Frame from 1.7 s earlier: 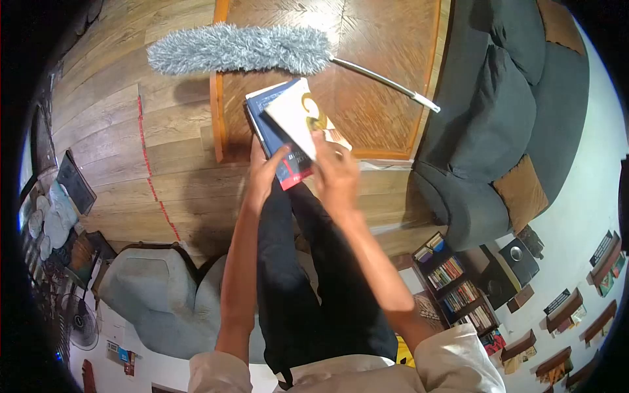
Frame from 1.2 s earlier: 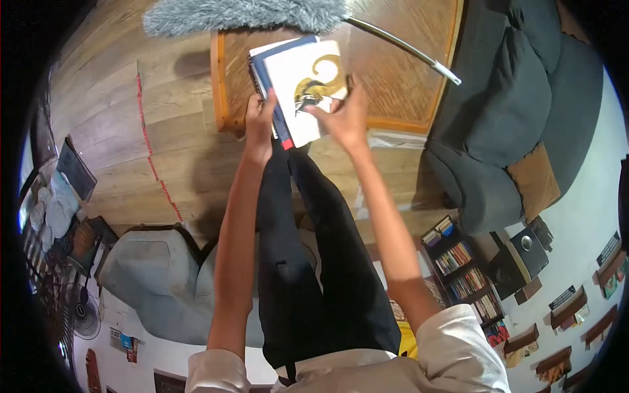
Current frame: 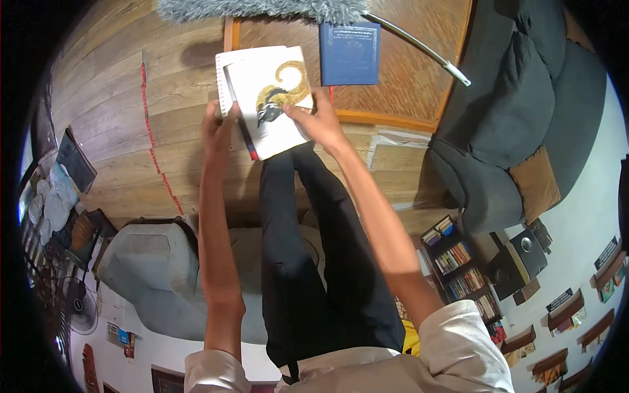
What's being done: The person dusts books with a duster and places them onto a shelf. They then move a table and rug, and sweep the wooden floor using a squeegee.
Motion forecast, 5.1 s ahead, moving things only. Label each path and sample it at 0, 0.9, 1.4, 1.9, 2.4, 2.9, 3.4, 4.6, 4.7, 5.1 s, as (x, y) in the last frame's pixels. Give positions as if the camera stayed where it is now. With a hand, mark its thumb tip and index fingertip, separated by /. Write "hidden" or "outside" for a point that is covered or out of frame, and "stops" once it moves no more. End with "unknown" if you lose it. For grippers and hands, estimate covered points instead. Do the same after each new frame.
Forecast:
grey fluffy duster with metal handle: (305, 7) (305, 7) (305, 7) (306, 3) (354, 50) (470, 73) hidden hidden hidden hidden
pair of paperback books, one white and one black: (269, 102) (426, 117) (428, 113) (366, 143) (311, 228) outside hidden hidden hidden hidden
white spiral notebook: (226, 84) (277, 81) stops
left hand: (236, 105)/(235, 101) (382, 112)/(398, 92) (425, 105)/(419, 78) (355, 126)/(347, 107) (277, 235)/(288, 189) outside unknown
right hand: (287, 105)/(299, 92) (428, 122)/(436, 107) (435, 129)/(433, 119) (445, 72)/(452, 65) (470, 296)/(460, 293) (462, 366)/(461, 357) outside/(425, 392) outside stops

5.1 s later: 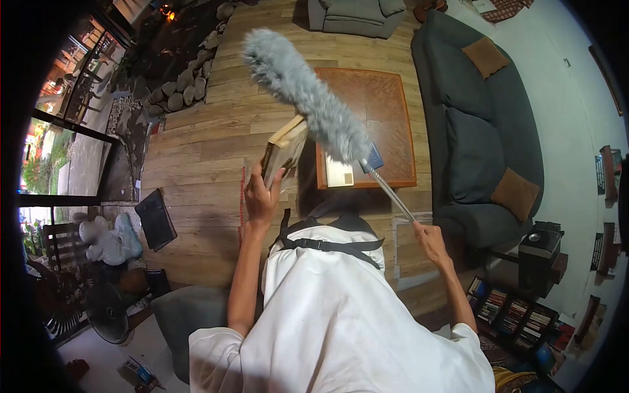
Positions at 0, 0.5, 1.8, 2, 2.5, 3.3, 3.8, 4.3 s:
grey fluffy duster with metal handle: (329, 116) (309, 153) (418, 106) (390, 159) (433, 92) (479, 89) (470, 86) (352, 150)
pair of paperback books, one white and one black: (285, 149) (282, 178) (377, 147) (384, 125) (417, 164) (421, 192) (410, 191) (352, 116)
left hand: (279, 173)/(260, 157) (262, 150)/(242, 134) (364, 138)/(361, 131) (361, 141)/(370, 131) (410, 166)/(416, 161) (385, 190)/(386, 183) (392, 184)/(387, 172) (316, 144)/(305, 130)
right hand: (414, 225)/(423, 239) (403, 242)/(410, 251) (460, 218)/(460, 228) (458, 230)/(460, 234) (456, 187)/(448, 188) (455, 180)/(449, 175) (451, 176)/(439, 184) (423, 247)/(424, 253)

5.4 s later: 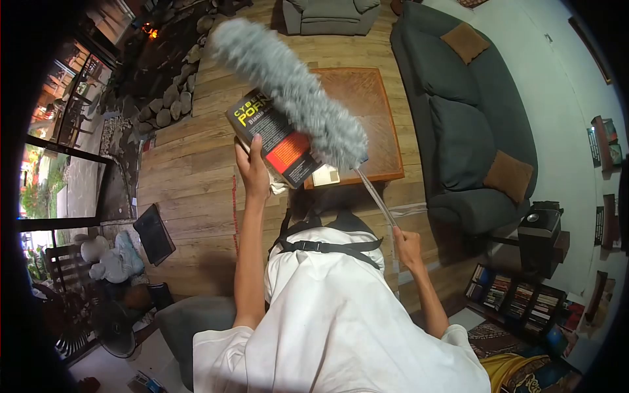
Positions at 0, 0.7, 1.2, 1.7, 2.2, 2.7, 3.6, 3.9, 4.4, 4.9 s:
grey fluffy duster with metal handle: (314, 113) (338, 106) (300, 147) (316, 123) (314, 148) (353, 80) (405, 65) (421, 65) (407, 73) (368, 109)
pair of paperback books, one white and one black: (275, 138) (281, 142) (264, 162) (270, 150) (280, 159) (337, 168) (390, 159) (399, 158) (397, 140) (381, 125)
left hand: (257, 138)/(255, 127) (273, 154)/(262, 146) (272, 169)/(255, 159) (257, 152)/(249, 144) (249, 137)/(255, 129) (316, 164)/(314, 154) (376, 150)/(373, 144) (389, 151)/(374, 145) (385, 132)/(372, 126) (370, 109)/(345, 92)
right hand: (394, 230)/(403, 243) (409, 218)/(416, 233) (421, 219)/(433, 230) (401, 226)/(409, 238) (409, 230)/(415, 240) (390, 188)/(381, 181) (417, 167)/(407, 161) (427, 167)/(417, 160) (460, 179)/(454, 172) (448, 200)/(448, 210)

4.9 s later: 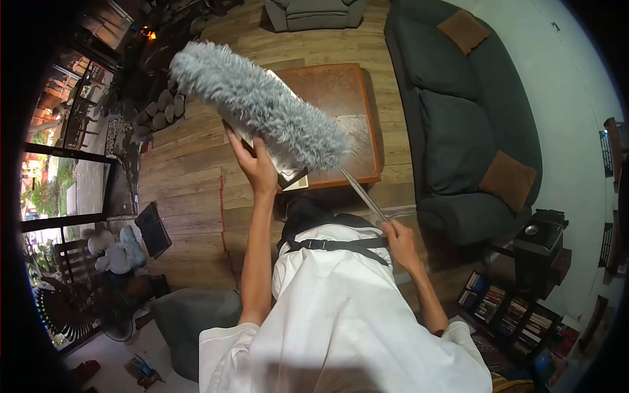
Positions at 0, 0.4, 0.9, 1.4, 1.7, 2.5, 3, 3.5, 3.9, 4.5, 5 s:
grey fluffy duster with metal handle: (290, 123) (310, 91) (278, 97) (258, 142) (286, 95) (274, 90) (254, 124) (303, 120) (307, 117) stops
pair of paperback books, one white and one black: (275, 149) (254, 128) (232, 125) (236, 102) (230, 132) (234, 132) (233, 152) (280, 188) (306, 159) (319, 165) (343, 223)
left hand: (257, 136)/(231, 122) (244, 140)/(220, 125) (230, 144)/(217, 125) (213, 131)/(208, 122) (208, 125)/(204, 112) (212, 131)/(218, 122) (219, 143)/(228, 134) (266, 183)/(268, 185) (294, 155)/(289, 154) (306, 159)/(298, 150) (322, 212)/(321, 201)
right hand: (385, 223)/(391, 233) (387, 200)/(397, 214) (377, 199)/(392, 215) (347, 220)/(359, 230) (346, 210)/(354, 225) (336, 209)/(345, 224) (332, 205)/(342, 215) (343, 151)/(355, 160) (357, 123)/(359, 120) (326, 173)/(331, 164) (346, 243)/(357, 226)

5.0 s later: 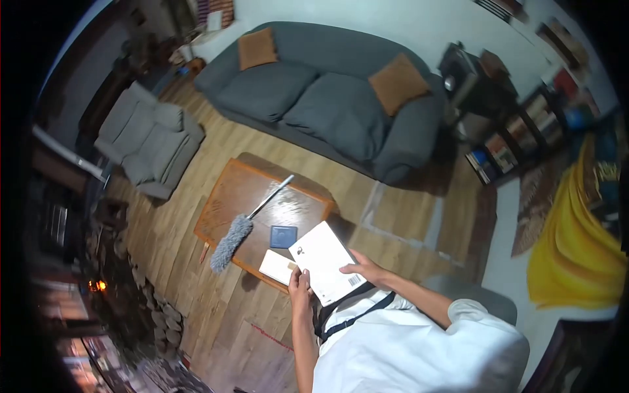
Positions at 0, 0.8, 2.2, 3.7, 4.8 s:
pair of paperback books, one white and one black: (327, 262) (480, 210) (488, 176) stops
left hand: (307, 273)/(302, 267) (480, 218)/(462, 203) (485, 171)/(482, 170) (484, 173)/(486, 170) (459, 196)/(454, 193)
right hand: (341, 271)/(338, 252) (482, 233)/(488, 220) (489, 180)/(489, 181) (487, 181)/(492, 176) (498, 238)/(495, 239)

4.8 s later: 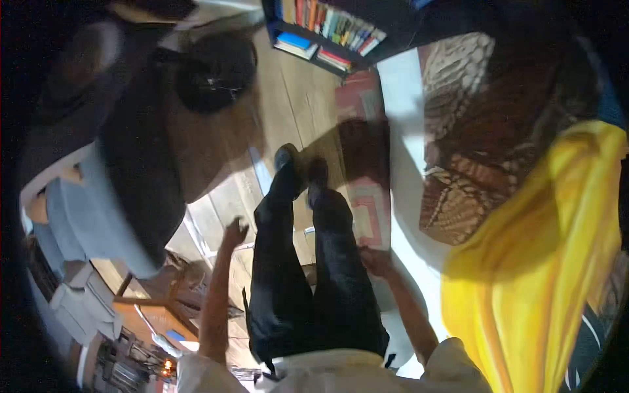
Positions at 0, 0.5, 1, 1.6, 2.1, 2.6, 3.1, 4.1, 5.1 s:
grey fluffy duster with metal handle: (159, 339) (159, 339) (159, 339) (159, 339) (159, 339) (152, 331) (184, 357) (178, 365) (180, 358)
white spiral notebook: (191, 346) (191, 346) (191, 346) (191, 346) (191, 346) (189, 352) (176, 359) (187, 370) (189, 366)
left hand: (248, 225)/(242, 217) (294, 362)/(294, 358) (318, 354)/(320, 348) (260, 365)/(262, 360) (201, 355)/(203, 355) (192, 356)/(192, 354) (185, 364)/(186, 364) (188, 372)/(186, 371) (188, 370)/(188, 369)
right hand: (361, 258)/(360, 250) (380, 311)/(381, 307) (293, 326)/(297, 322) (213, 346)/(215, 342) (163, 333)/(161, 331) (149, 329)/(146, 324) (177, 348)/(177, 346) (170, 358)/(169, 357) (178, 353)/(178, 351)

